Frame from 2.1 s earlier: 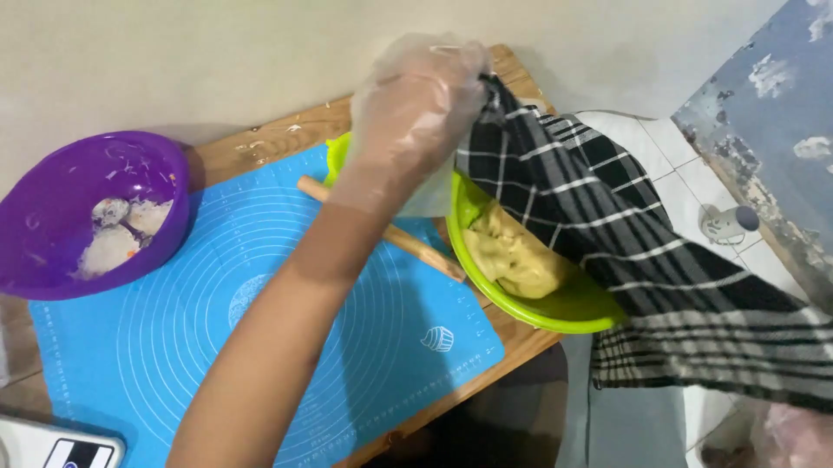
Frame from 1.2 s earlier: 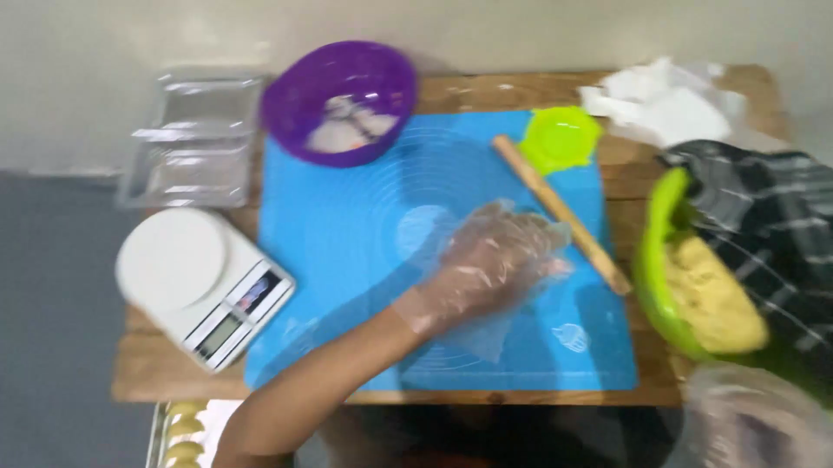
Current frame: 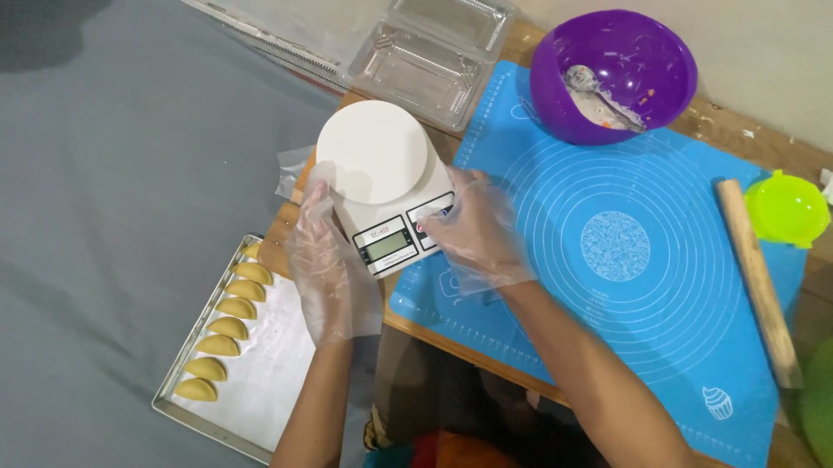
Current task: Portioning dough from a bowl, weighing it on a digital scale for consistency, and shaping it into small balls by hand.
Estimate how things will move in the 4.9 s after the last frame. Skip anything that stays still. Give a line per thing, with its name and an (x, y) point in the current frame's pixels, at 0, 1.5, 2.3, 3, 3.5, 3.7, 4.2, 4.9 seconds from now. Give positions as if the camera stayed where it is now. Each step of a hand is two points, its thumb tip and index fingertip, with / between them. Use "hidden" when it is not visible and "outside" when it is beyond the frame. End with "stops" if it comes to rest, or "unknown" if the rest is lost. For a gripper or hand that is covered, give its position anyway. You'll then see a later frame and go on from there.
left hand: (318, 214)/(327, 197) (309, 231)/(309, 195) outside outside outside outside outside outside
right hand: (421, 225)/(439, 174) (433, 224)/(446, 185) outside outside outside outside outside outside

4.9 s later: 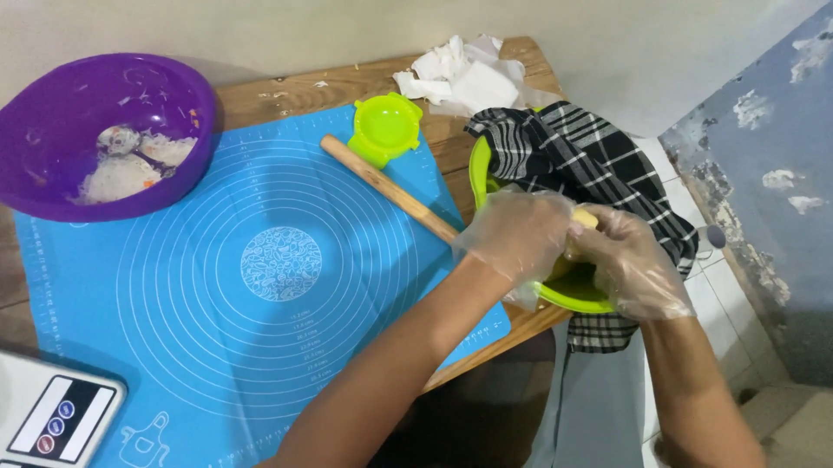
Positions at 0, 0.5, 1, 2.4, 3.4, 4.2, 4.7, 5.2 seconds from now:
yellow dough portion: (583, 221) (586, 225) (579, 222) outside outside outside outside outside
left hand: (558, 237)/(555, 226) (542, 218)/(545, 229) (562, 222)/(550, 213) outside outside outside outside outside
right hand: (567, 229)/(555, 230) (575, 227)/(567, 214) (567, 221)/(562, 211) outside outside outside outside outside

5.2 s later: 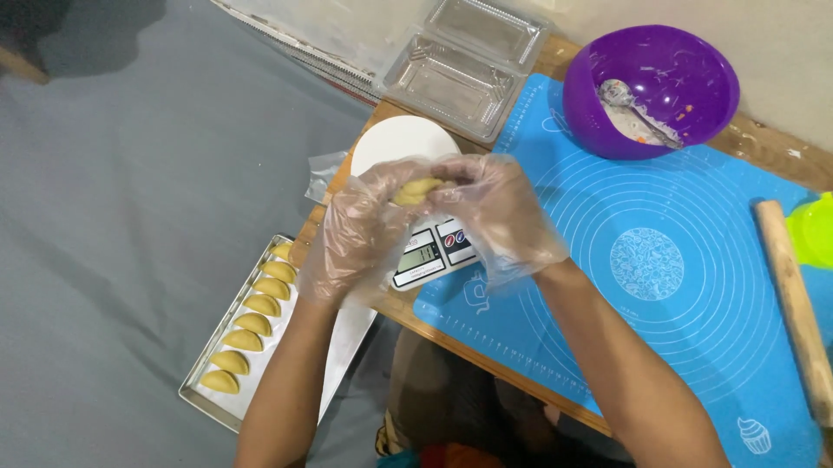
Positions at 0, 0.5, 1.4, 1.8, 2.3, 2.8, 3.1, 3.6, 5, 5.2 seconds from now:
yellow dough portion: (416, 191) (430, 214) (429, 180) stops
small scrap of yellow dough: hidden hidden (581, 181) (600, 204) (551, 219) (504, 220) (483, 220) (549, 222) (505, 200) (489, 184)
left hand: (436, 200)/(427, 166) (430, 223)/(435, 211) (402, 190)/(379, 130) (404, 215)/(391, 142) (451, 218)/(451, 174) (455, 235)/(465, 236) (436, 203)/(448, 214) (404, 163)/(387, 136) (365, 149)/(371, 158) (400, 165)/(364, 134)
right hand: (416, 206)/(415, 178) (464, 212)/(448, 203) (576, 206)/(573, 176) (602, 217)/(601, 195) (546, 240)/(557, 193) (474, 228)/(480, 214) (473, 232)/(475, 215) (548, 241)/(548, 210) (516, 212)/(506, 194) (485, 193)/(479, 182)

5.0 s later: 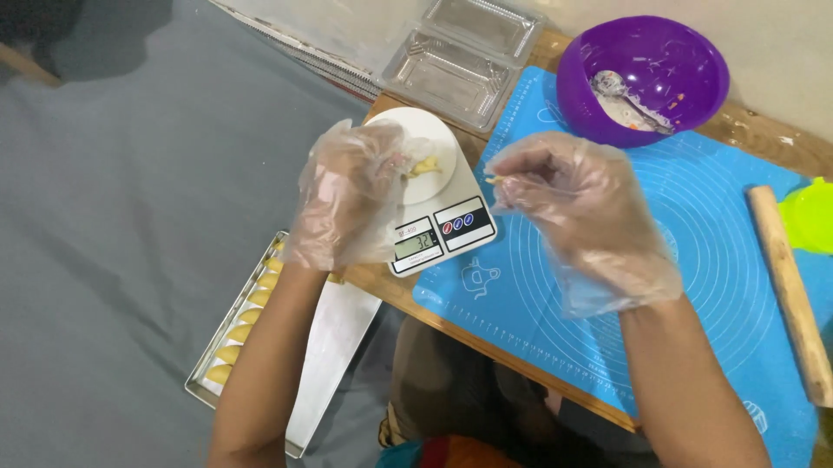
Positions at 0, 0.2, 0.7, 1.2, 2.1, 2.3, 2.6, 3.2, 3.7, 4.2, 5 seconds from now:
small scrap of yellow dough: (495, 179) (481, 167) (442, 157) (453, 149) (472, 132) (462, 138) (466, 142) (452, 159) (481, 170) (528, 149) (516, 166)
left hand: (363, 139)/(369, 148) (397, 156)/(363, 127) (442, 152)/(434, 157) (441, 156)/(442, 162) (405, 125)/(426, 134) (399, 121)/(426, 131) (390, 140)/(423, 147) (381, 150)/(426, 153) (414, 147)/(402, 168) (394, 146)/(402, 129) (391, 221)/(327, 154)
right hand: (505, 191)/(495, 174) (477, 176)/(471, 165) (418, 167)/(416, 149) (425, 154)/(423, 157) (466, 132)/(471, 120) (458, 139)/(459, 129) (446, 151)/(446, 141) (420, 168)/(425, 158) (469, 172)/(471, 168) (513, 153)/(522, 144) (501, 173)/(502, 157)

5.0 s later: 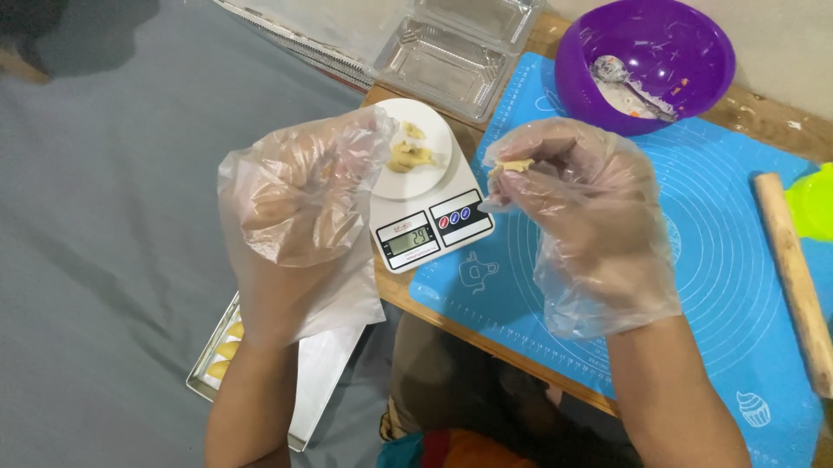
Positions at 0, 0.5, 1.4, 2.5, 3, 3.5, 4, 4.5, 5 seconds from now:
small scrap of yellow dough: (513, 166) (465, 192) hidden hidden hidden hidden hidden hidden hidden
left hand: (384, 225)/(315, 156) (422, 238)/(373, 174) (569, 253)/(584, 182) outside outside (760, 361)/(744, 349) (486, 284)/(482, 287) (417, 182)/(429, 159) (410, 171)/(427, 151)
right hand: (498, 174)/(498, 157) (458, 208)/(460, 189) (560, 252)/(564, 248) outside outside outside (529, 288)/(519, 272) (452, 236)/(456, 248) (482, 250)/(476, 255)

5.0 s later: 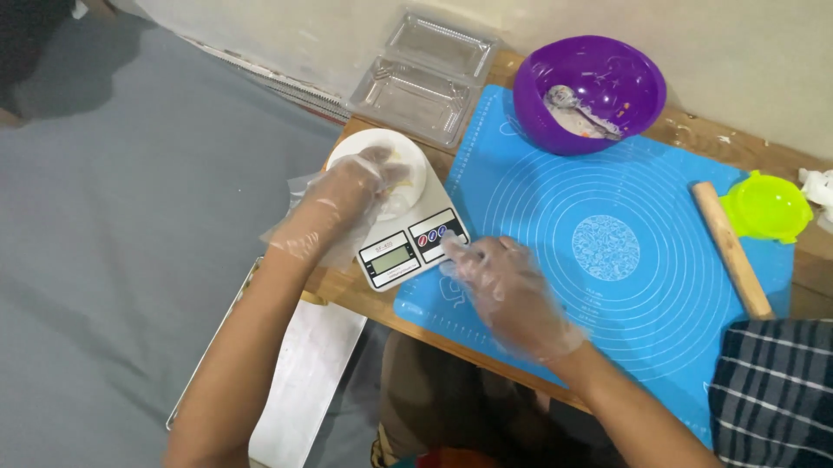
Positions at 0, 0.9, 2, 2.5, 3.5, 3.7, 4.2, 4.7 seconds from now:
yellow dough portion: (388, 186) (404, 160) (656, 228) (652, 231) (654, 233) (666, 239) (650, 227) (650, 226)
left hand: (388, 197)/(402, 178) (411, 164)/(402, 151) (699, 238)/(695, 205) (684, 245)/(694, 215) (676, 238)/(676, 211) (675, 244)/(673, 219) (679, 242)/(672, 223) (684, 241)/(683, 208)
right hand: (459, 267)/(453, 272) (566, 282)/(534, 261) (639, 245)/(659, 213) (642, 245)/(656, 226) (655, 241)/(672, 224) (666, 229)/(670, 218) (639, 245)/(668, 217) (646, 236)/(660, 217)

